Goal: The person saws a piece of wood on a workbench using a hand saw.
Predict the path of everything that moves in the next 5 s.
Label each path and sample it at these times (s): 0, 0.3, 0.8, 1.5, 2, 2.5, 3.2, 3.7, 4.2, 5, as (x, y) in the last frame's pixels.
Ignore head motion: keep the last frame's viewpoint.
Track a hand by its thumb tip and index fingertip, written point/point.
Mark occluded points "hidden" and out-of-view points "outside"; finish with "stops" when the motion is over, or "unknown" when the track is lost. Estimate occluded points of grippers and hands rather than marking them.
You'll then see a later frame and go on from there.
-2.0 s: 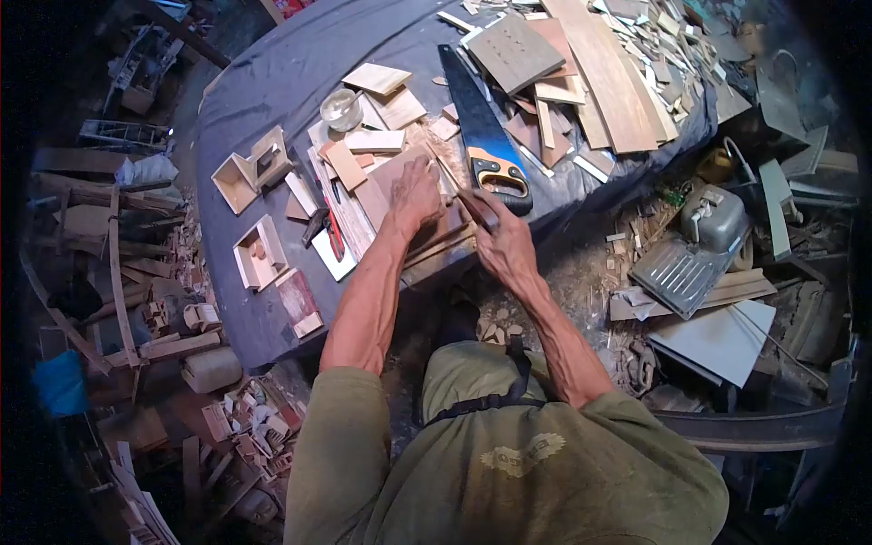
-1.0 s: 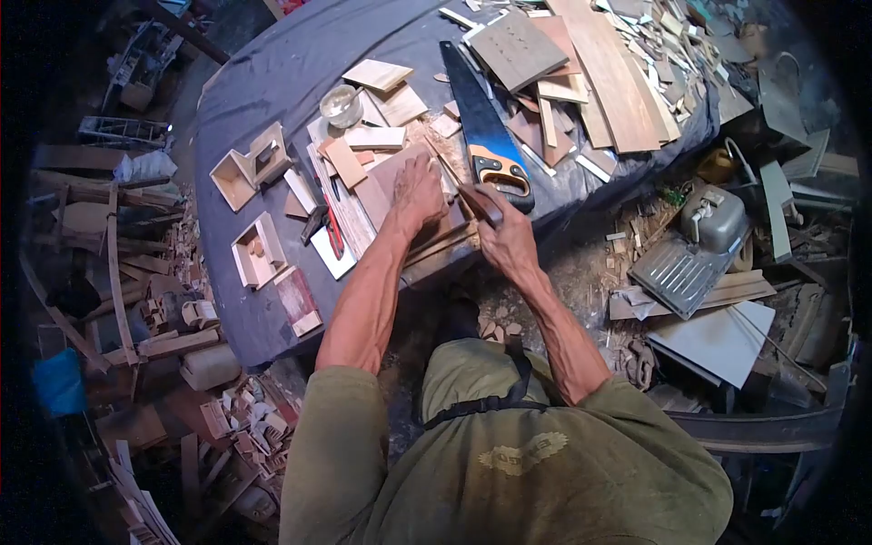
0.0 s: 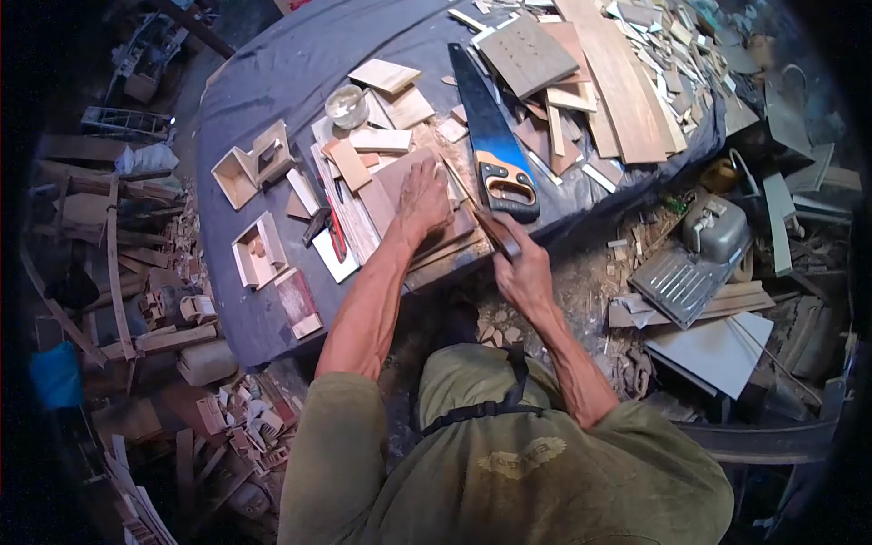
small hand saw with brown wooden handle: (476, 208) (477, 203) (470, 202) (471, 200) (476, 207) (472, 203) (458, 137) (458, 137) (458, 137) (488, 113)
large hand saw with black and orange handle: (490, 134) (490, 134) (490, 134) (490, 134) (490, 134) (490, 134) (488, 127) (505, 128) (532, 189) (562, 219)
left hand: (446, 208)/(439, 175) (449, 213)/(450, 178) (451, 206)/(443, 174) (451, 203)/(444, 175) (448, 199)/(443, 170) (452, 201)/(445, 172) (449, 209)/(440, 172) (451, 208)/(442, 170) (452, 211)/(452, 158) (494, 159)/(482, 133)
right hand: (494, 245)/(493, 211) (488, 239)/(491, 206) (491, 238)/(492, 206) (495, 236)/(496, 198) (496, 242)/(497, 208) (497, 246)/(499, 210) (501, 222)/(500, 193) (524, 183)/(537, 178) (581, 293)/(587, 290) (593, 332)/(597, 335)

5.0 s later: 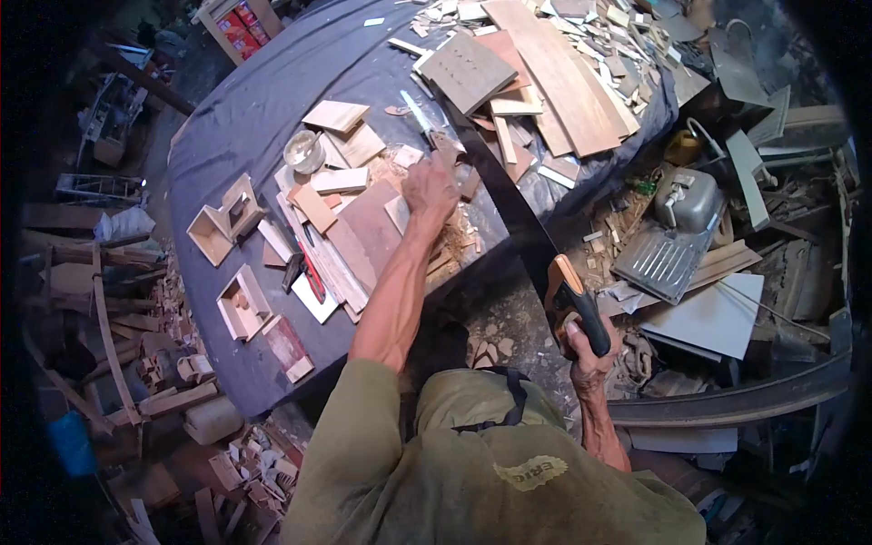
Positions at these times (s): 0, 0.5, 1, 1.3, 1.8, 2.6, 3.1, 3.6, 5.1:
small hand saw with brown wooden handle: (436, 136) (435, 157) stops
large hand saw with black and orange handle: (522, 225) (489, 271) (492, 282) (494, 284) (490, 285) (478, 276) (488, 287) (490, 287) (481, 270)
left hand: (448, 179)/(433, 156) (404, 214)/(394, 198) (400, 199)/(388, 183) (399, 199)/(389, 187) (394, 194)/(392, 189) (392, 197)/(392, 189) (392, 197)/(390, 187) (391, 196)/(390, 186) (398, 202)/(393, 191)
right hand: (570, 327)/(575, 329) (540, 359)/(550, 358) (544, 371)/(552, 368) (544, 375)/(553, 368) (539, 377)/(547, 333) (531, 364)/(534, 321) (535, 370)/(540, 328) (541, 376)/(543, 335) (529, 359)/(535, 313)

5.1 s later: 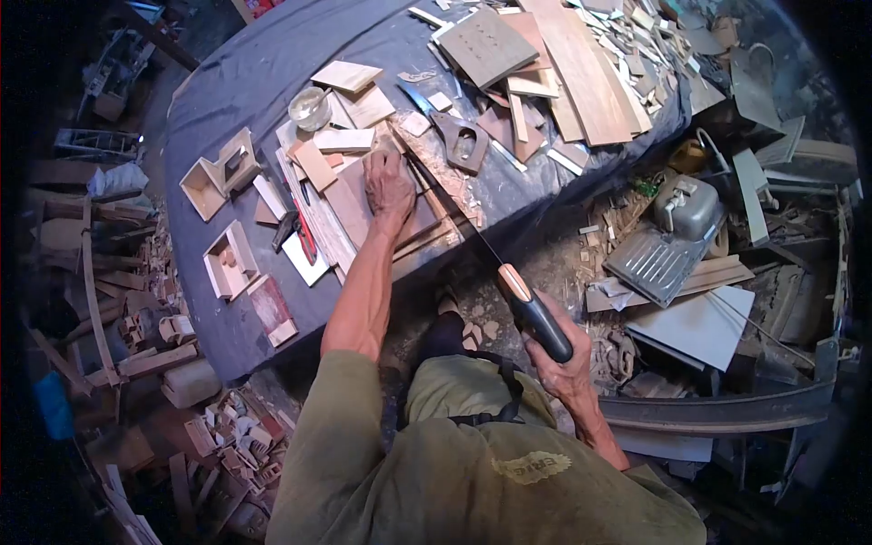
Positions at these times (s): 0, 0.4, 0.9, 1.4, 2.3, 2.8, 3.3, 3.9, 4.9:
large hand saw with black and orange handle: (485, 243) (482, 246) (503, 272) (489, 256) (505, 279) (493, 263) (493, 257) (487, 247) (497, 262)
left hand: (403, 166)/(400, 154) (414, 192)/(402, 161) (408, 185)/(403, 176) (408, 193)/(404, 179) (408, 187)/(402, 175) (417, 195)/(404, 179) stops
right hand: (527, 339)/(538, 291) (524, 340)/(535, 295) (543, 360)/(553, 316) (531, 348)/(536, 304) (546, 373)/(550, 333) (537, 361)/(544, 318) (536, 346)/(542, 304) (535, 341)/(540, 299) (538, 350)/(545, 307)

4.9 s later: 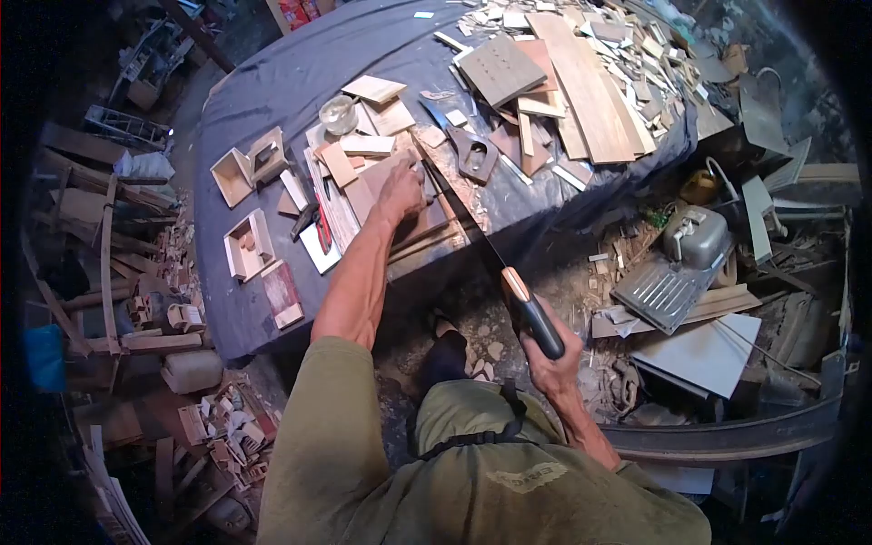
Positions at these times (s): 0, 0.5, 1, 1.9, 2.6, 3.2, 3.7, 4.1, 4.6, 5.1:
large hand saw with black and orange handle: (492, 248) (510, 261) (504, 260) (529, 254) (523, 256) (502, 267) (494, 267) (493, 270) (492, 267) (485, 268)
left hand: (426, 196)/(419, 184) (421, 195)/(418, 178) (428, 196)/(418, 169) (423, 183)/(417, 153) (412, 178)/(411, 156) (420, 181)/(418, 161) (421, 168)/(415, 158) stops
right hand: (528, 336)/(536, 293) (545, 359)/(558, 318) (542, 355)/(555, 312) (557, 352)/(575, 314) (551, 356)/(569, 317) (533, 367)/(547, 327) (526, 361)/(541, 323) (525, 365)/(539, 326) (524, 362)/(539, 320) (515, 371)/(528, 328)

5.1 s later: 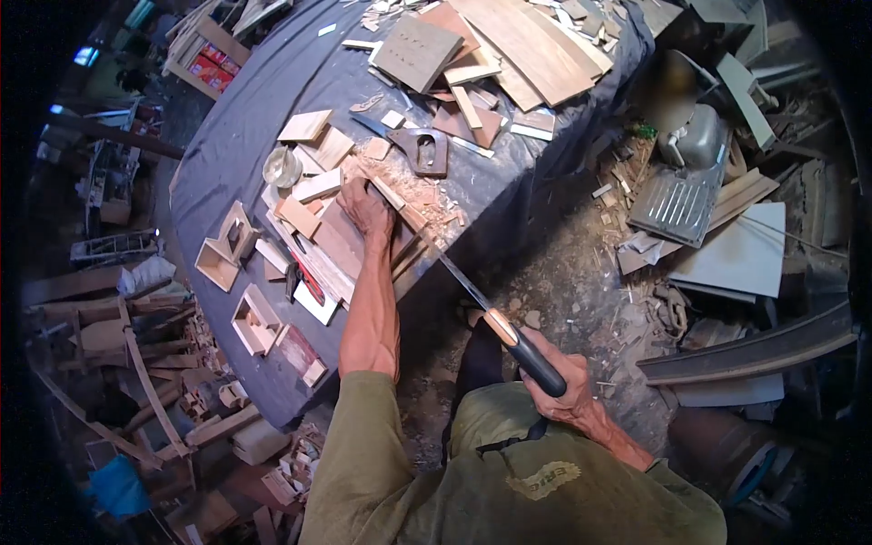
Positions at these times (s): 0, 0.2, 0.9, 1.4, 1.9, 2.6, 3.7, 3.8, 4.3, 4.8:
large hand saw with black and orange handle: (461, 279) (464, 278) (455, 260) (464, 272) (454, 258) (450, 254) (457, 260) (468, 273) (467, 256) (464, 265)
right hand: (528, 373)/(526, 328) (535, 375)/(530, 332) (521, 349)/(515, 301) (528, 355)/(523, 307) (519, 345)/(510, 299) (521, 346)/(511, 300) (524, 345)/(516, 298) (532, 354)/(525, 308) (526, 339)/(528, 298) (528, 346)/(527, 304)

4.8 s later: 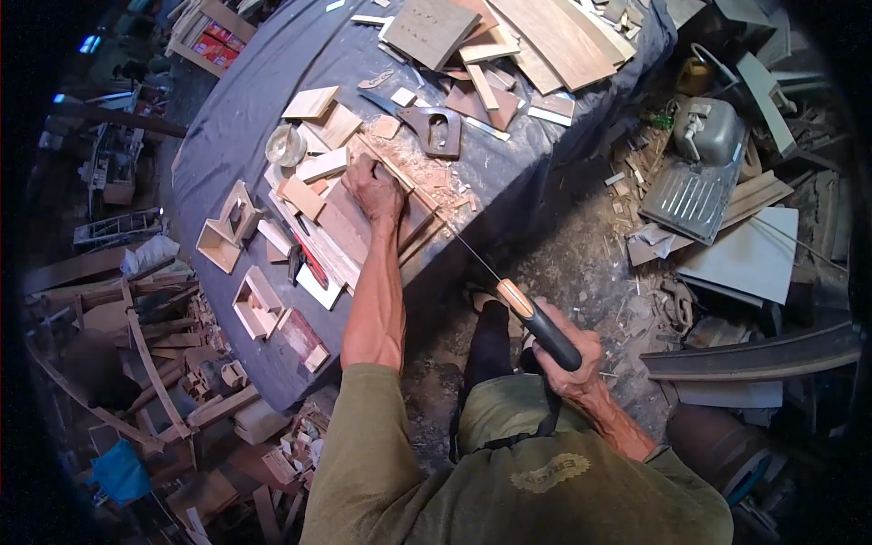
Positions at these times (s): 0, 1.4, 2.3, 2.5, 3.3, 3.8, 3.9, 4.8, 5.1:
large hand saw with black and orange handle: (477, 256) (471, 247) (483, 257) (481, 260) (480, 257) (462, 238) (467, 244) (466, 244) (473, 253)
right hand: (540, 345)/(542, 302) (539, 339)/(533, 291) (549, 343)/(546, 295) (552, 351)/(545, 308) (543, 340)/(541, 295) (530, 328)/(526, 279) (534, 331)/(528, 284) (530, 325)/(523, 276) (542, 337)/(535, 295)

